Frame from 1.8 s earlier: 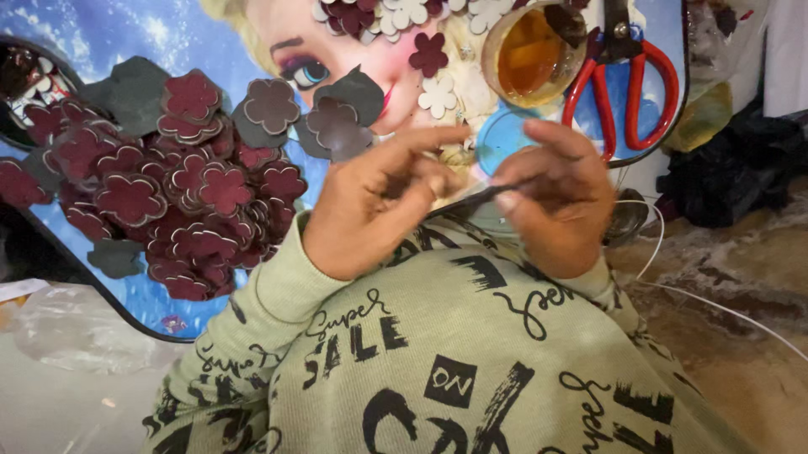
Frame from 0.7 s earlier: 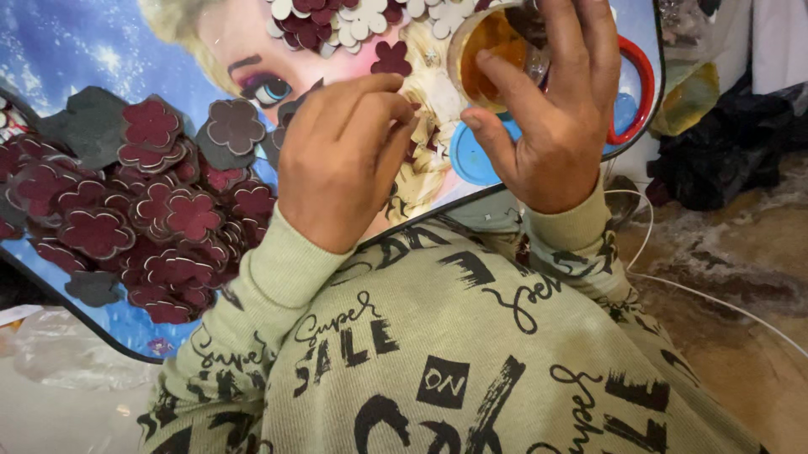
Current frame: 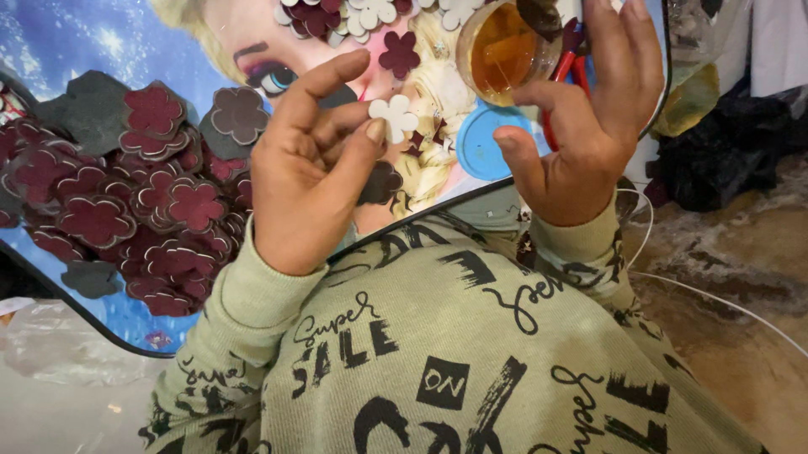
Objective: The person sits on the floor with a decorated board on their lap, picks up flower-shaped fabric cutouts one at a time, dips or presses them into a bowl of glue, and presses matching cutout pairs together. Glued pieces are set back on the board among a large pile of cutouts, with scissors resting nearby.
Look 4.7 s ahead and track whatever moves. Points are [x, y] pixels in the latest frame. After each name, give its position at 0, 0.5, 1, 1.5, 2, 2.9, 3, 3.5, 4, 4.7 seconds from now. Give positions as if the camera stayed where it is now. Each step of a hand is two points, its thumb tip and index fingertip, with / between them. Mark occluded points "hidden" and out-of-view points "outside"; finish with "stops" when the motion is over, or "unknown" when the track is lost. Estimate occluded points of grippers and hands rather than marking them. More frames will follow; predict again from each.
maroon flower cutout with white back: [394, 119] [425, 128] [417, 141] [413, 127] [395, 135] [401, 134] [404, 135] [424, 144] [422, 154] [413, 171]
left hand: [373, 133]/[353, 62] [407, 150]/[394, 58] [402, 148]/[345, 24] [384, 145]/[320, 39] [374, 149]/[333, 64] [376, 143]/[335, 54] [379, 142]/[341, 59] [401, 145]/[370, 55] [400, 150]/[367, 59] [401, 155]/[380, 68]
right hand: [496, 126]/[525, 97] [475, 160]/[448, 143] [458, 149]/[421, 130] [507, 139]/[490, 107] [481, 108]/[514, 55] [479, 175]/[515, 123] [490, 171]/[522, 123] [474, 174]/[467, 162] [458, 165]/[438, 151] [443, 166]/[481, 148]

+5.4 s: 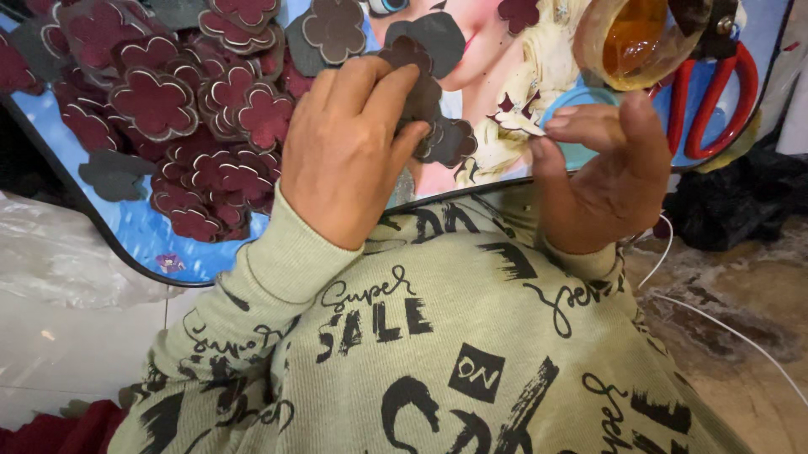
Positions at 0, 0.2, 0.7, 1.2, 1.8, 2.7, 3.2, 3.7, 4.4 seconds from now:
maroon flower cutout with white back: [519, 124] [490, 146] [479, 178] [562, 171] [491, 142] [479, 128] [469, 135] [475, 133] [471, 148]
dark brown flower cutout: [448, 141] [448, 141] [465, 142] [500, 123] [475, 126] [474, 125] [468, 133] [473, 132] [470, 149]
left hand: [419, 134]/[405, 78] [418, 112]/[411, 63] [446, 173]/[463, 111] [479, 136]/[467, 109] [435, 143]/[445, 44] [463, 160]/[424, 41] [465, 139]/[429, 5] [458, 148]/[407, 22] [474, 163]/[392, 8]
right hand: [540, 137]/[645, 94] [508, 154]/[575, 104] [493, 181]/[517, 120] [574, 173]/[679, 83] [516, 133]/[592, 20] [506, 132]/[571, 30] [498, 150]/[573, 37] [502, 143]/[564, 34] [496, 146]/[554, 38]

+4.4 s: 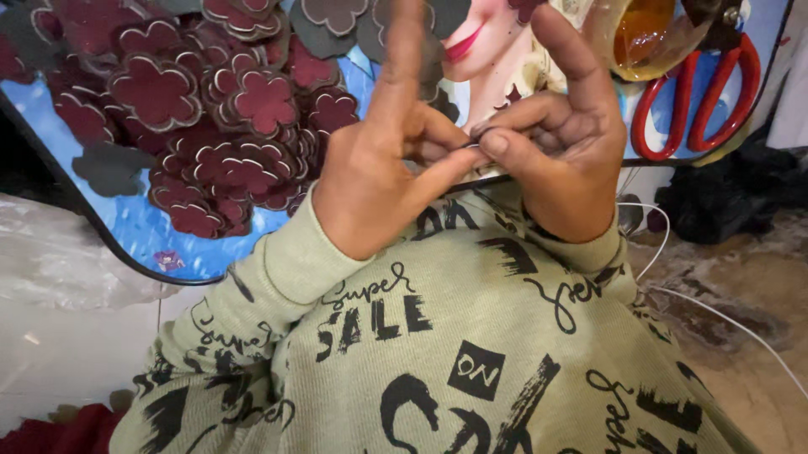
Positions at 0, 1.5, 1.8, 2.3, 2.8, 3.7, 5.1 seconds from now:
maroon flower cutout with white back: hidden hidden hidden hidden [507, 16] [469, 95] [495, 120]
left hand: [479, 157]/outside [239, 97]/[114, 7] [406, 74]/[415, 5] outside [483, 21]/[492, 4] [445, 88]/[457, 58] [474, 105]/outside
right hand: [499, 139]/[557, 31] [537, 96]/outside [682, 62]/[727, 27] [553, 109]/[615, 58] [532, 107]/[591, 44] [542, 137]/[589, 99] [524, 147]/[509, 132]

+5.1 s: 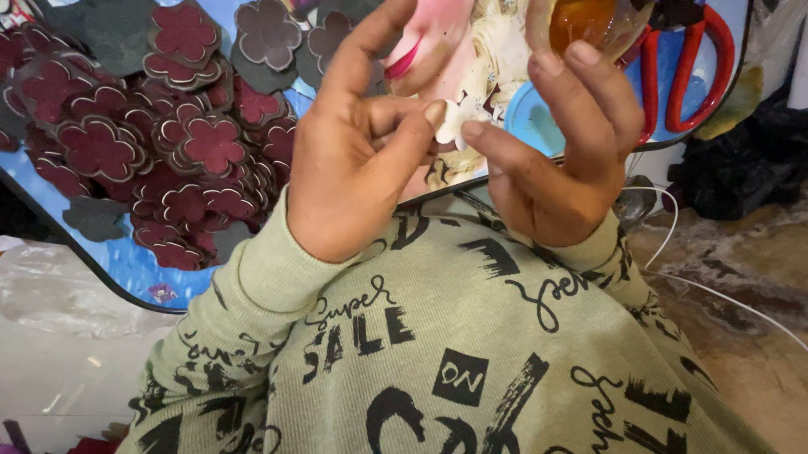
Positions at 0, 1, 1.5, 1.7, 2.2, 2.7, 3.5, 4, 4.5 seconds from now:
maroon flower cutout with white back: [460, 122] [496, 119] [447, 167] [425, 164] [412, 139] [410, 140] [431, 147] [426, 148] [402, 135]
left hand: [433, 112]/[400, 5] [359, 78]/[355, 51] [383, 112]/[362, 83] [376, 118]/[364, 84] [380, 96]/[361, 41] [387, 100]/[371, 80] [397, 89]/[370, 83] [388, 65]/[358, 72] [378, 72]/[357, 70]
right hand: [498, 145]/[477, 132] [517, 125]/[568, 82] [472, 162]/[481, 88] [450, 155]/[443, 79] [437, 134]/[433, 39] [433, 136]/[436, 32] [454, 139]/[473, 46] [449, 143]/[469, 39] [423, 129]/[427, 31]

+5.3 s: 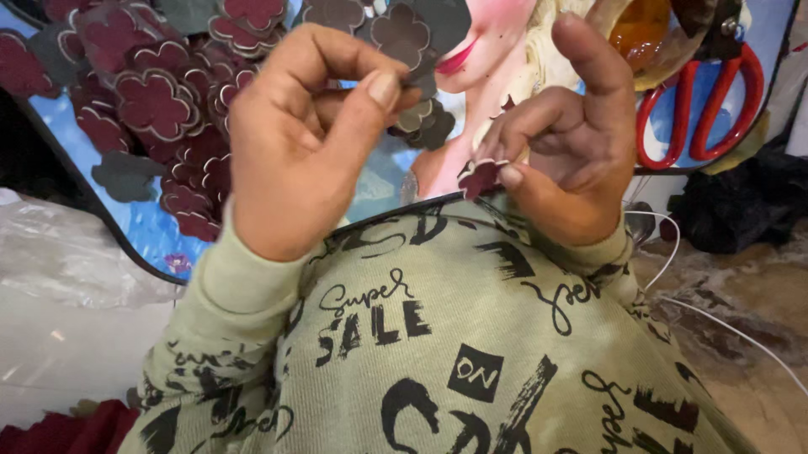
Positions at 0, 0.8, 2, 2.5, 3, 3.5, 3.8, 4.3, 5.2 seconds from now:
maroon flower cutout with white back: [482, 178] [473, 138] [469, 129] [465, 130] [466, 132] [467, 149] [477, 130] [488, 125] hidden
dark brown flower cutout: [366, 83] [458, 111] [463, 122] [460, 124] [461, 126] [466, 143] [476, 126] [488, 123] hidden
left hand: [389, 77]/[389, 58] [444, 134]/[433, 39] [448, 151]/[426, 30] [453, 136]/[431, 20] [449, 136]/[430, 26] [462, 135]/[437, 38] [460, 150]/[420, 41] [467, 146]/[426, 20] [176, 143]/[122, 62]
right hand: [505, 165]/[573, 32] [509, 136]/[567, 39] [501, 131]/[566, 34] [492, 130]/[554, 32] [496, 134]/[557, 29] [487, 141]/[548, 34] [501, 124]/[568, 18] [501, 139]/[570, 24] [647, 146]/[762, 58]

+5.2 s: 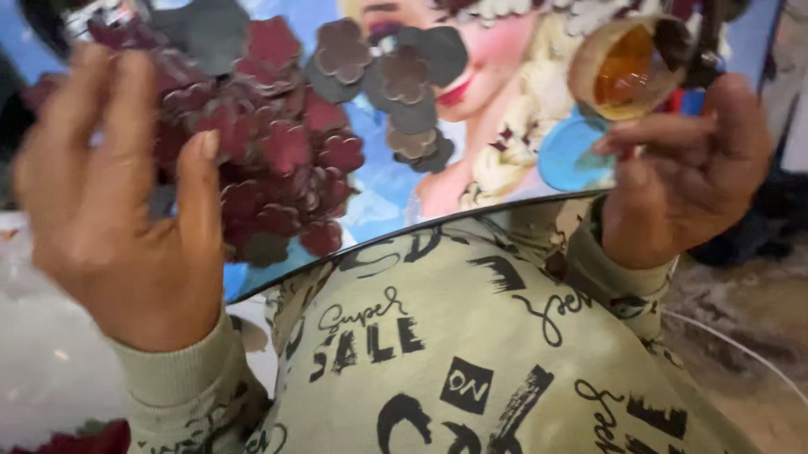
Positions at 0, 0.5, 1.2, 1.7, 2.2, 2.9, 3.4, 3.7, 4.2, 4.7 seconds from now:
maroon flower cutout with white back: hidden hidden hidden [485, 55] [481, 84] [496, 128] [488, 138] [484, 140] [476, 169] [473, 169]
left hand: [195, 170]/[151, 99] [416, 77]/[456, 8] [417, 6]/outside [461, 59]/[454, 33] [454, 94]/[456, 71] [471, 137]/[467, 47] [472, 132]/[441, 21] [461, 133]/[429, 21] [455, 157]/[443, 49] [418, 103]/[407, 81]
right hand: [638, 166]/[741, 85] [648, 133]/[650, 93] [550, 124]/[597, 80] [576, 167]/[608, 124] [597, 235]/[577, 181] [528, 158]/[502, 128] [523, 150]/[497, 126] [532, 157]/[506, 135] [498, 158]/[572, 128] [494, 176]/[539, 112]

